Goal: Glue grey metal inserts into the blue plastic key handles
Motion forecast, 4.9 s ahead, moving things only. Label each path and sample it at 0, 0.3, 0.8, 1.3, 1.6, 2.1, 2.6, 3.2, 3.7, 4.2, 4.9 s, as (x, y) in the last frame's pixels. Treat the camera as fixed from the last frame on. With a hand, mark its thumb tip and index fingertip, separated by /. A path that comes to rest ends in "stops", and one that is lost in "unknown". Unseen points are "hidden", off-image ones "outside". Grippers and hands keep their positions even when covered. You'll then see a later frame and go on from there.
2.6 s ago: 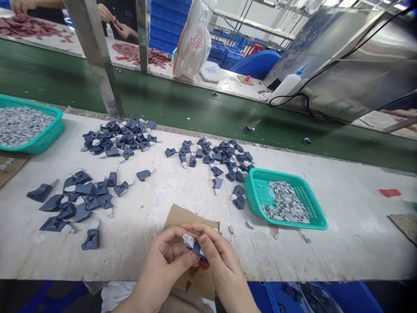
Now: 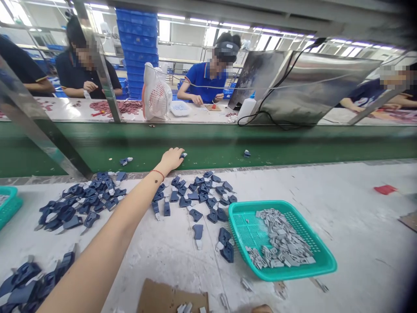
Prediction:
blue plastic key handle: (183, 155) (176, 156) (172, 180) (157, 229) (132, 267) outside outside outside outside outside outside
small grey insert: hidden hidden hidden hidden hidden (225, 312) outside outside outside outside hidden
left hand: (185, 158)/(184, 153) (180, 155)/(178, 152) (168, 177)/(169, 174) (164, 204)/(161, 199) (152, 222)/(148, 216) outside/(126, 293) outside outside outside outside outside

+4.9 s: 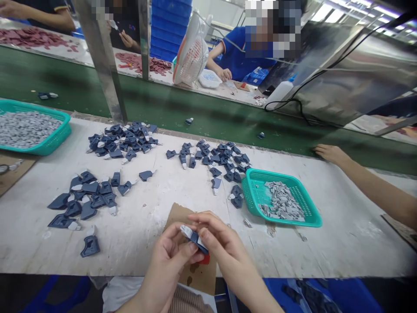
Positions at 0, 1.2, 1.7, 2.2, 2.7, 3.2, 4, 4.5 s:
blue plastic key handle: (194, 239) (165, 100) (155, 108) stops
blue plastic key handle: (189, 121) (189, 121) (187, 109) (204, 100) (225, 163) (234, 147) (174, 227) (183, 235)
small grey insert: hidden hidden hidden hidden (244, 242) (246, 244) (206, 256) (205, 259)
left hand: (201, 234)/(199, 227) (167, 108)/(162, 106) (170, 119)/(168, 115) (176, 110)/(175, 106) (209, 159)/(212, 157) (191, 144)/(196, 142) (179, 219)/(181, 213) (185, 235)/(182, 227)

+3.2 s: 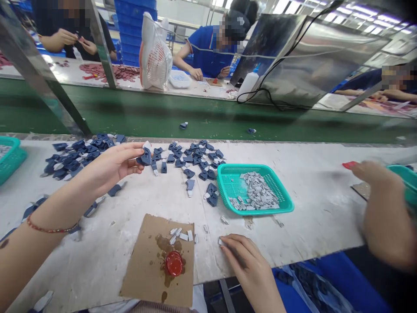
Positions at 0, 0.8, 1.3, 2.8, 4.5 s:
blue plastic key handle: (146, 156) (123, 246) (141, 251) (156, 246) hidden
small grey insert: (220, 242) (172, 265) (169, 269) hidden hidden
left hand: (144, 151)/(149, 148) (131, 234)/(140, 225) (140, 250)/(142, 240) (157, 244)/(156, 238) (148, 112)/(143, 110)
right hand: (225, 247)/(220, 240) (179, 267)/(170, 269) (177, 267)/(170, 273) (158, 233)/(152, 227) unknown

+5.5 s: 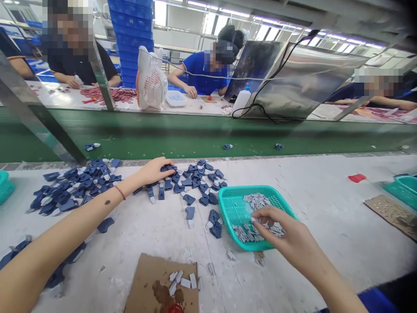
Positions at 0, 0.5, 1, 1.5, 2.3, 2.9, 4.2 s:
blue plastic key handle: (168, 168) (142, 200) hidden outside outside outside outside
small grey insert: (253, 218) (216, 280) (219, 287) (218, 287) (217, 291) (205, 307) outside
left hand: (175, 171)/(176, 168) (159, 181)/(166, 173) (139, 263)/(142, 247) outside/(128, 302) outside outside outside
right hand: (254, 222)/(251, 221) (221, 282)/(216, 283) (223, 289)/(216, 287) (223, 292)/(220, 293) (221, 299)/(220, 294) (208, 310)/(205, 309) outside

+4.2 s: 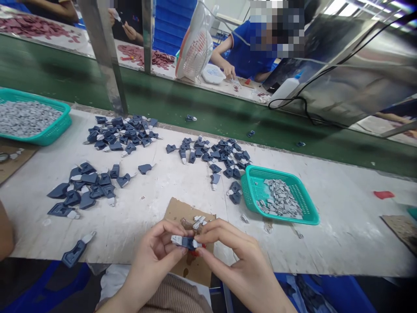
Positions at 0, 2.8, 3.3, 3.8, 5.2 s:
blue plastic key handle: (186, 243) (167, 98) stops
blue plastic key handle: (191, 118) (191, 118) (191, 118) (207, 130) (192, 180)
left hand: (187, 241)/(184, 237) (152, 106)/(147, 102) unknown

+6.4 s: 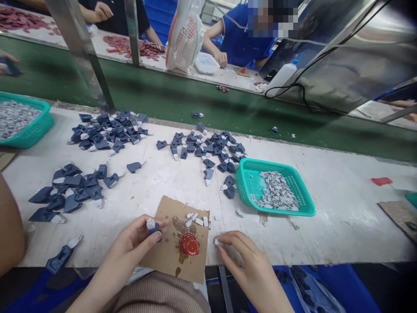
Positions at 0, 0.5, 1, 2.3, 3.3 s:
blue plastic key handle: (154, 228) (150, 232) (150, 229) (155, 234) (159, 220)
small grey insert: (217, 242) (193, 245) (193, 244) (181, 234) hidden
left hand: (163, 228)/(164, 228) (162, 232)/(161, 222) (162, 225)/(163, 219) (174, 234)/(176, 226) (184, 224)/(184, 219)
right hand: (221, 245)/(216, 244) (200, 246)/(193, 251) (200, 245)/(193, 253) (187, 236)/(182, 238) (187, 214)/(172, 209)

